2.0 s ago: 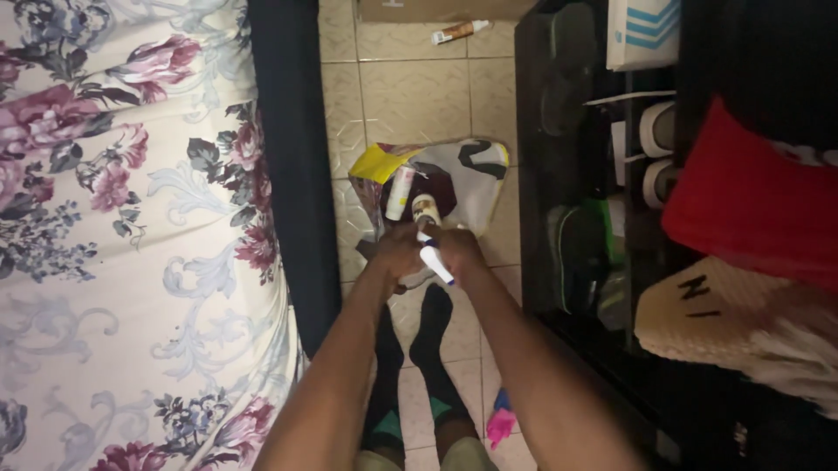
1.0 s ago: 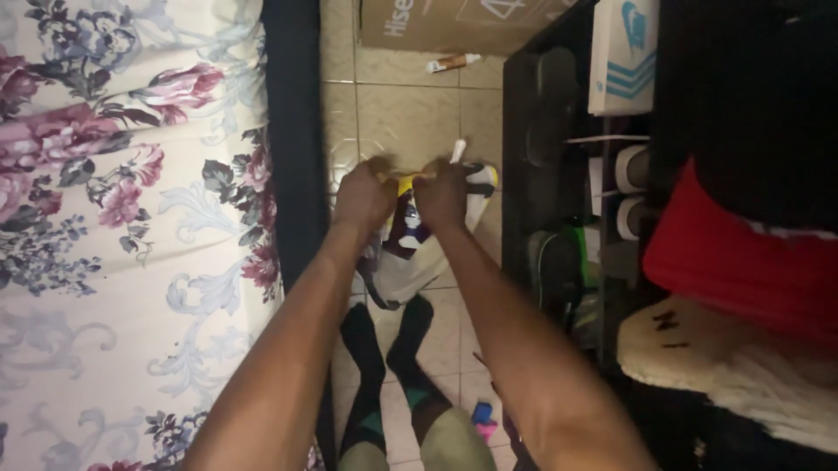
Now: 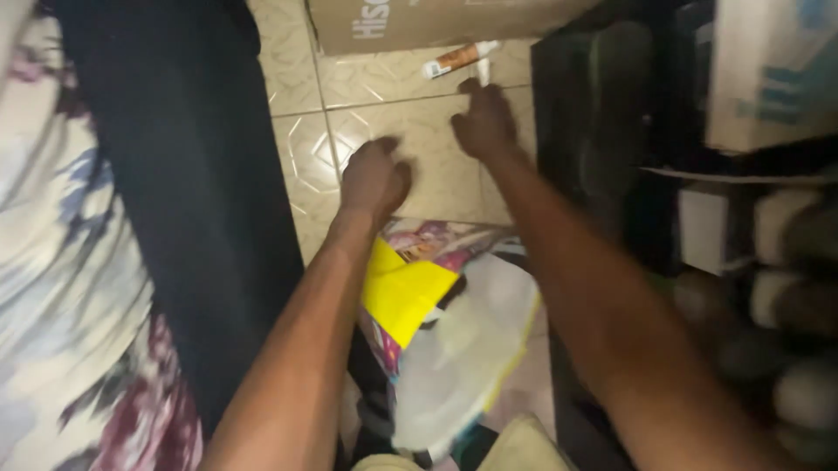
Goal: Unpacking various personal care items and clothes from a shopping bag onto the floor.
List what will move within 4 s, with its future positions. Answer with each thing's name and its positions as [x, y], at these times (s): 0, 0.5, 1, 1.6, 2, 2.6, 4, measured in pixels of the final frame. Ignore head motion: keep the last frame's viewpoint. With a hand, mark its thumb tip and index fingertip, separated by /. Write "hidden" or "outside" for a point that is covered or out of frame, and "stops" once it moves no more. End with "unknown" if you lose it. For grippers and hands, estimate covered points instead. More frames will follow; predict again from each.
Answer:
shopping bag with yellow trim: [445, 327] [445, 327] [445, 327] [445, 327] [445, 327] [445, 327] [464, 293]
orange-brown spray bottle with white cap: [458, 59] [458, 59] [460, 91] [459, 81] [503, 348] [552, 415] [471, 276]
left hand: [406, 161]/[396, 138] [445, 118]/[452, 98] [433, 126]/[437, 110] [371, 230]/[376, 212] [392, 255]/[406, 269] [470, 432]/[475, 379] [445, 429]/[431, 433]
right hand: [457, 119]/[464, 86] [479, 98]/[468, 55] [468, 104]/[472, 92] [445, 85]/[463, 79] [496, 351]/[501, 283] [598, 413]/[599, 359] [576, 259]/[593, 237]

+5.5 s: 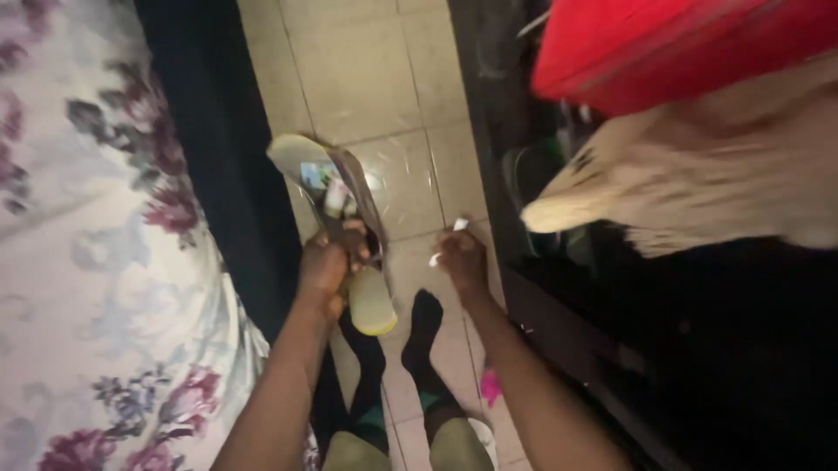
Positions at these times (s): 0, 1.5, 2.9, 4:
shopping bag with yellow trim: [347, 222] [341, 193] [358, 192] [357, 197]
left hand: [355, 241]/[361, 226] [359, 203]/[351, 190] [353, 223]/[334, 222] [388, 215]/[383, 209]
right hand: [445, 237]/[440, 238] [425, 201]/[421, 192] [395, 234]/[395, 214] [404, 227]/[408, 213]

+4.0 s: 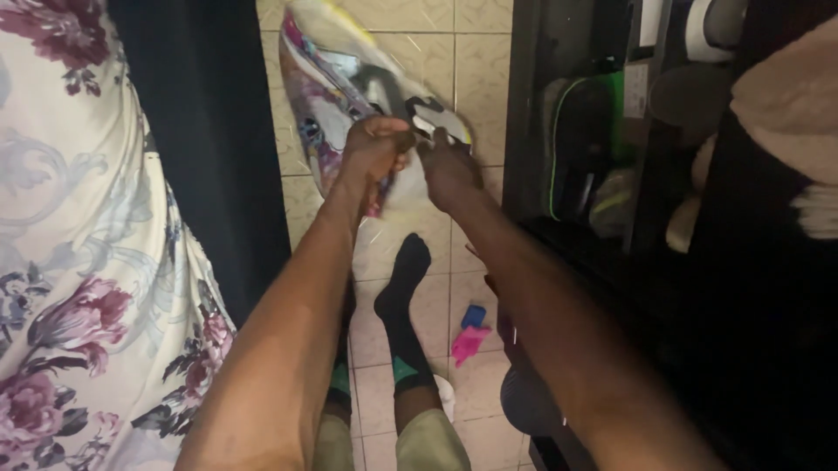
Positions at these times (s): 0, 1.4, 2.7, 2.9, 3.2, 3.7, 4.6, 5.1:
shopping bag with yellow trim: [367, 111] [408, 184] [423, 450] outside outside outside outside outside
left hand: [412, 135]/[406, 128] [262, 194]/[307, 190] outside outside outside outside outside outside
right hand: [426, 157]/[432, 140] [642, 337]/[631, 309] outside outside outside outside outside outside

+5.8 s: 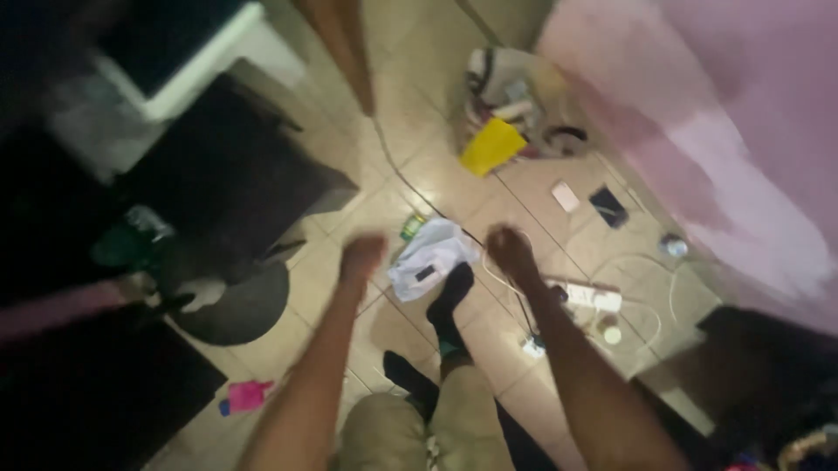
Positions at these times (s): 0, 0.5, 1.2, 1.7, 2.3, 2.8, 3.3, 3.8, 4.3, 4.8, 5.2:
small blue box: [224, 407] [224, 407] [224, 407] [224, 407] [224, 407] [224, 407] [141, 388] [218, 400] [232, 374] [420, 178] [519, 132]
left hand: [377, 243]/[381, 254] outside outside outside outside outside outside outside [177, 462]/[166, 464] [394, 203]/[389, 193] [504, 133]/[503, 125]
right hand: [492, 242]/[494, 236] [310, 454]/[292, 424] outside outside outside outside outside outside outside/[157, 452] [431, 224]/[437, 193] [532, 153]/[546, 122]

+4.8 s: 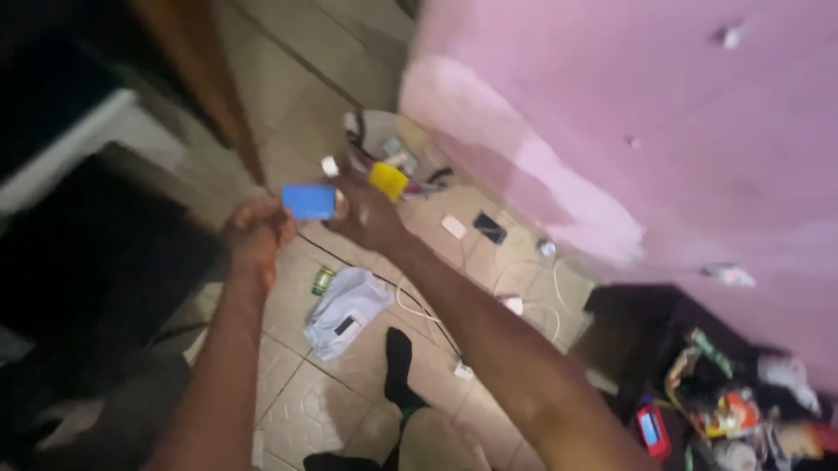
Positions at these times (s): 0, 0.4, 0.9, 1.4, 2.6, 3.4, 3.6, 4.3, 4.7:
small blue box: [309, 201] [398, 150] [415, 170] [409, 167] hidden hidden hidden hidden hidden
left hand: [282, 216]/[274, 208] [382, 148]/[380, 142] [405, 174]/[404, 174] [381, 147]/[378, 146] outside outside outside outside outside
right hand: [322, 219]/[323, 187] [410, 157]/[415, 128] [421, 177]/[428, 159] [427, 163]/[427, 144] outside outside outside outside outside

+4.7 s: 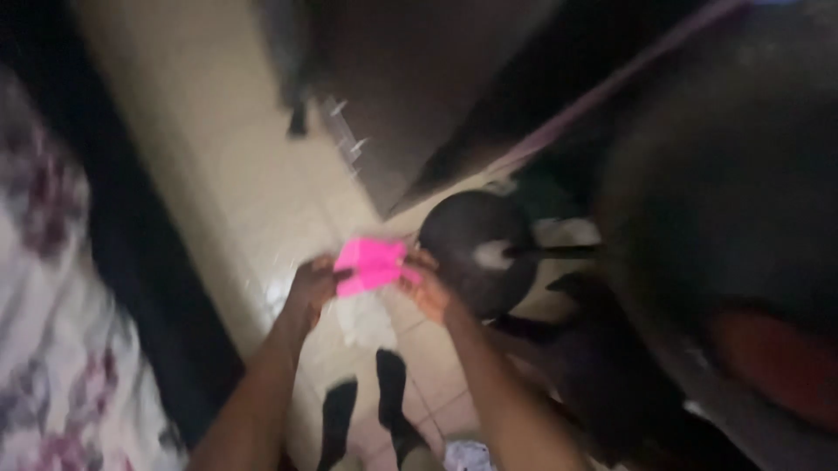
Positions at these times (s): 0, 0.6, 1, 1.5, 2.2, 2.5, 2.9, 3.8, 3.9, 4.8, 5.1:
pink glove: [369, 264] [594, 423] outside outside outside outside outside outside stops
left hand: [345, 273]/[338, 268] [575, 406]/[568, 400] outside outside outside outside outside outside outside outside outside
right hand: [407, 264]/[406, 253] [623, 447]/[616, 434] outside outside outside outside outside outside outside outside outside

